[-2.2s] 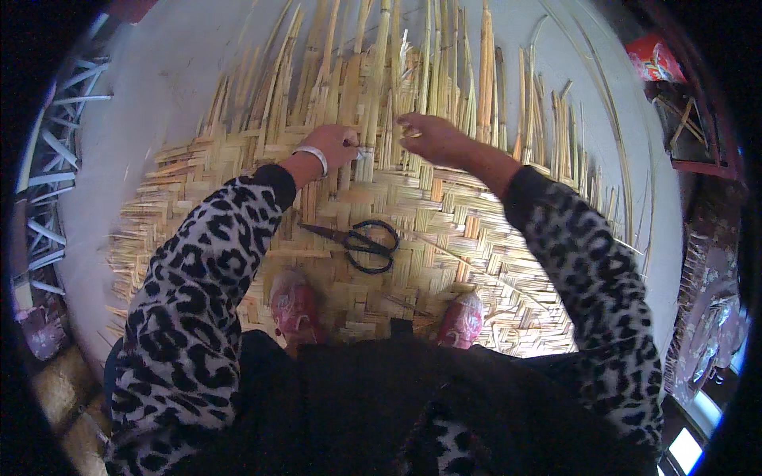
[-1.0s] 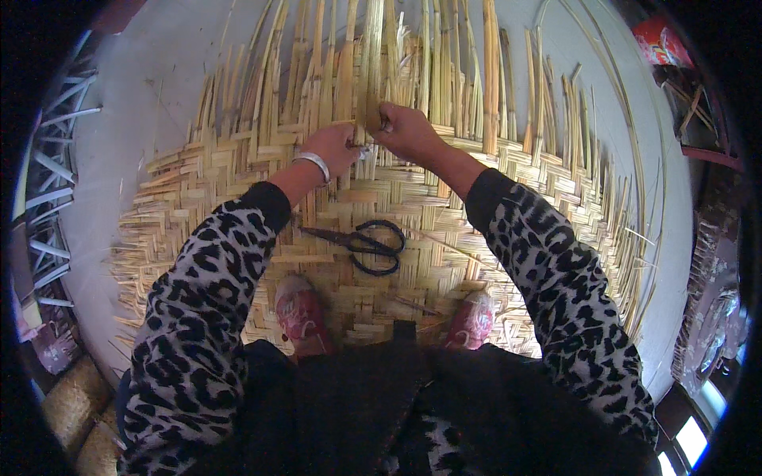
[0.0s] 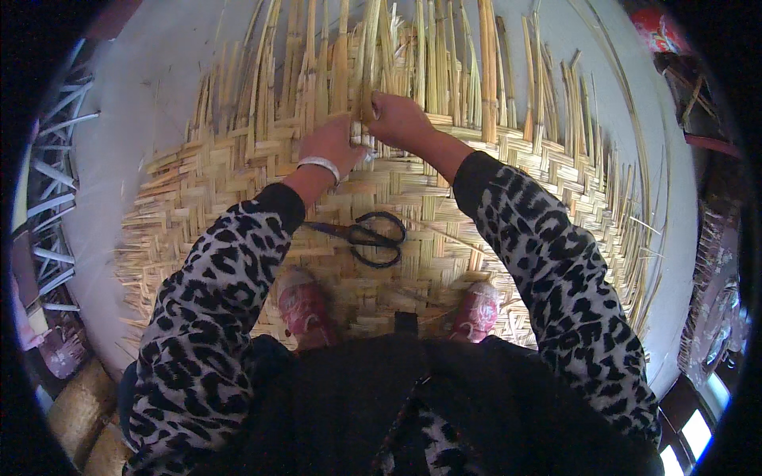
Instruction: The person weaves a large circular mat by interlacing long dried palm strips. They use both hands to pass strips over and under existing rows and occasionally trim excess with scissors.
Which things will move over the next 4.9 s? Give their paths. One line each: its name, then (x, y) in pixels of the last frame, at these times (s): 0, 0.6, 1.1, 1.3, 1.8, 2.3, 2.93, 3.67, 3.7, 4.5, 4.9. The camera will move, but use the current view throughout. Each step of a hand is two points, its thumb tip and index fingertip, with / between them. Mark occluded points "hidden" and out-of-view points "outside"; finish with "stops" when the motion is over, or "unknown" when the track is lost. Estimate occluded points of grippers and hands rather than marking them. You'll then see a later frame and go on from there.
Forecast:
wide pale green palm strip: (368, 62) (353, 59) (354, 53) (353, 50) (346, 45) (349, 10) (366, 24) (377, 36) stops
left hand: (363, 151)/(347, 128) (361, 161)/(344, 136) (363, 149)/(339, 129) (360, 148)/(337, 132) (367, 146)/(335, 129) (368, 148)/(337, 132) (368, 146)/(338, 132) (360, 141)/(333, 125) (359, 142)/(334, 127) (402, 149)/(383, 142) (401, 149)/(381, 142)
right hand: (374, 122)/(377, 112) (354, 137)/(361, 124) (353, 134)/(374, 124) (354, 122)/(373, 114) (346, 73)/(362, 65) (335, 10)/(345, 4) outside (488, 161)/(489, 139) (487, 190)/(488, 167) (461, 269)/(464, 260) (464, 264)/(464, 258)

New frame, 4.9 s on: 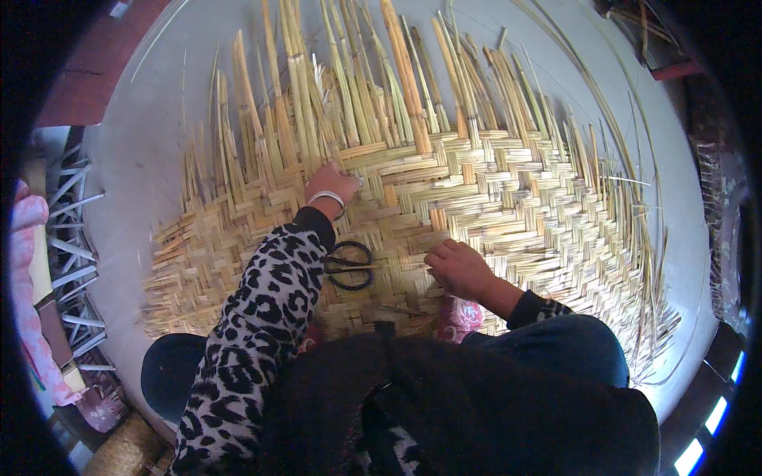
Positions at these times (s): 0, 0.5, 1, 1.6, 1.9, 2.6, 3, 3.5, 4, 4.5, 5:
long curved tapering palm strip: hidden hidden hidden (611, 364) (618, 371) (623, 369) (629, 349) (617, 355) (609, 350) stops
left hand: (357, 181)/(340, 179) (358, 178)/(337, 181) (370, 176)/(361, 152) (365, 177)/(372, 145) (396, 232)/(398, 211) (408, 251)/(417, 238) (414, 246)/(418, 236) (413, 261)/(414, 247) (411, 245)/(407, 236) unknown
right hand: (435, 272)/(434, 265) (439, 274)/(436, 264) (442, 277)/(435, 266) (508, 267)/(513, 257) (557, 341)/(559, 344) (586, 345)/(582, 346) (590, 323)/(585, 324) (570, 338)/(566, 346) (545, 391)/(540, 397) (545, 390)/(534, 394) (513, 407)/(512, 409)

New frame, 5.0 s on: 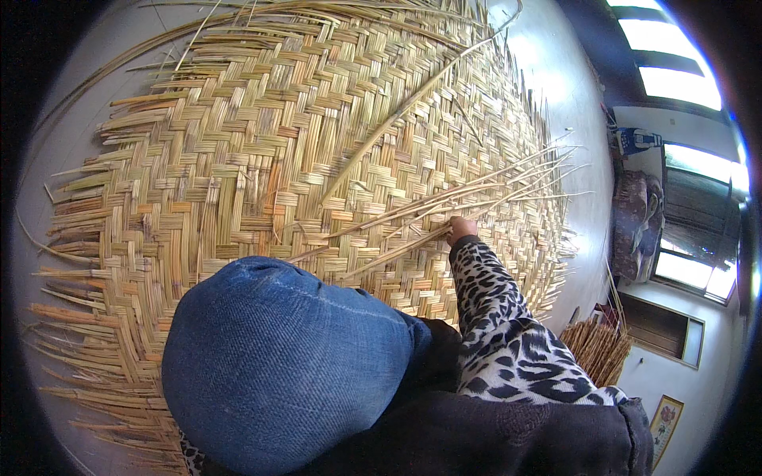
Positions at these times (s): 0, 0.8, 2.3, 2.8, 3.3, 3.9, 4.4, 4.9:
long narrow tan palm strip: (443, 231) (452, 197) (333, 49) (170, 178) (153, 209) (145, 220) (151, 242) (163, 264)
right hand: (448, 221)/(452, 222) (462, 188)/(456, 192) (322, 67)/(322, 66) (137, 247)/(141, 256) (142, 251)/(144, 258) (141, 295)/(146, 298) (152, 291)/(158, 292) (162, 294)/(172, 300)

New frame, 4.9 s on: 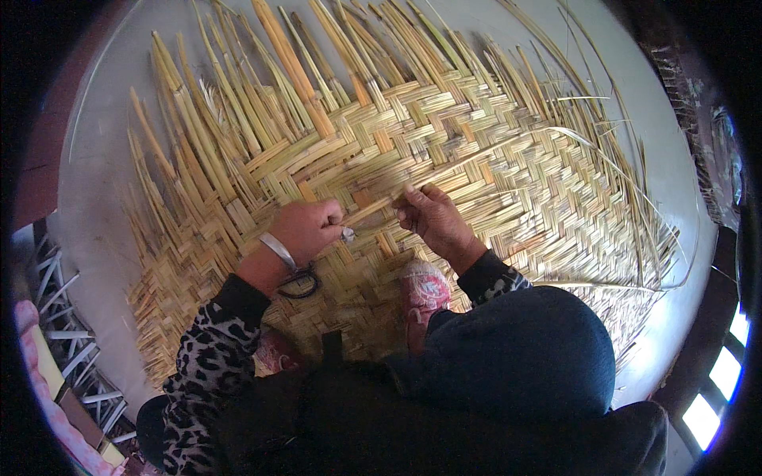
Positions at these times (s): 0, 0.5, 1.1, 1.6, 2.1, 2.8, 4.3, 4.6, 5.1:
long narrow tan palm strip: (435, 176) (439, 176) (460, 160) (469, 156) (403, 160) (275, 136) (240, 106) (237, 110) (237, 113)
left hand: (341, 233)/(331, 226) (339, 234)/(328, 234) (350, 217)/(339, 221) (349, 213)/(333, 218) (262, 237)/(248, 238) (179, 225)/(182, 211) (195, 148)/(194, 155) (204, 144)/(200, 151) (196, 139)/(201, 144)
right hand: (409, 187)/(404, 199) (394, 193)/(392, 191) (403, 180)/(395, 187) (411, 178)/(408, 178) (427, 141)/(421, 140) (285, 130)/(284, 110) (237, 112)/(239, 124) stops

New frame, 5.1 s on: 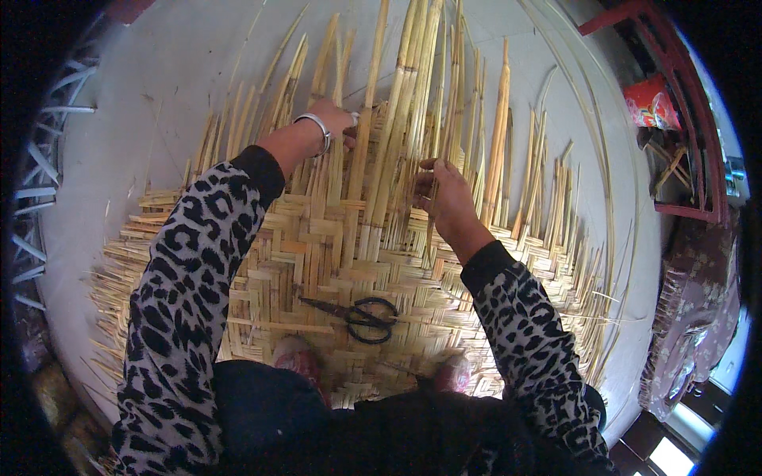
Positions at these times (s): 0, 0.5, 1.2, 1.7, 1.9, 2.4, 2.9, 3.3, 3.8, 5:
long narrow tan palm strip: (438, 157) (437, 157) (431, 153) (426, 177) (415, 172) (382, 191) (372, 191) (366, 189) (380, 197) (369, 194)
left hand: (359, 122)/(352, 126) (360, 116)/(345, 113) (345, 154)/(339, 156) (388, 127)/(396, 123) (375, 114)/(383, 107) (270, 175)/(270, 173) (270, 175)/(270, 176) (281, 196)/(278, 183) (261, 186)/(263, 183) (261, 183)/(265, 183)
right hand: (438, 161)/(423, 165) (438, 161)/(422, 166) (430, 157)/(415, 160) (420, 160)/(408, 155) (410, 170)/(396, 167) (418, 190)/(422, 184) (428, 195)/(435, 190) (425, 194)/(429, 188) (415, 198)/(424, 189) (353, 224)/(373, 219)

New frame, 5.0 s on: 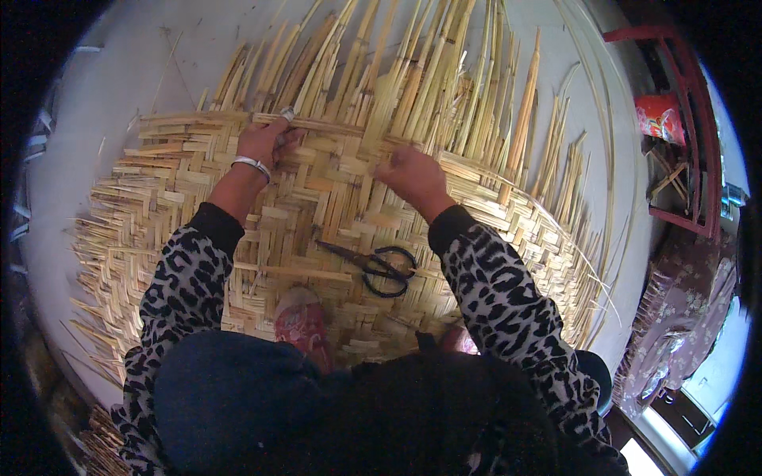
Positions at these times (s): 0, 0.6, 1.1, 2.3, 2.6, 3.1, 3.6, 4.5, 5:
long narrow tan palm strip: (399, 143) (391, 139) (365, 132) (367, 130) (336, 127) (352, 107) (370, 106) (342, 106) (321, 120)
left hand: (285, 120)/(287, 121) (284, 118)/(287, 120) (281, 117)/(287, 118) (259, 110)/(265, 113) (252, 105)/(260, 102) (316, 105)/(320, 89) (351, 81)/(340, 77) (287, 68)/(295, 54) (242, 110)/(245, 100)
right hand: (381, 170)/(398, 169) (388, 149)/(398, 142) (386, 115)/(390, 120) (402, 123)/(415, 123) (342, 137)/(346, 124) (351, 117)/(360, 117) (359, 116)/(365, 122) (350, 124)/(357, 115) (348, 129)/(340, 117)

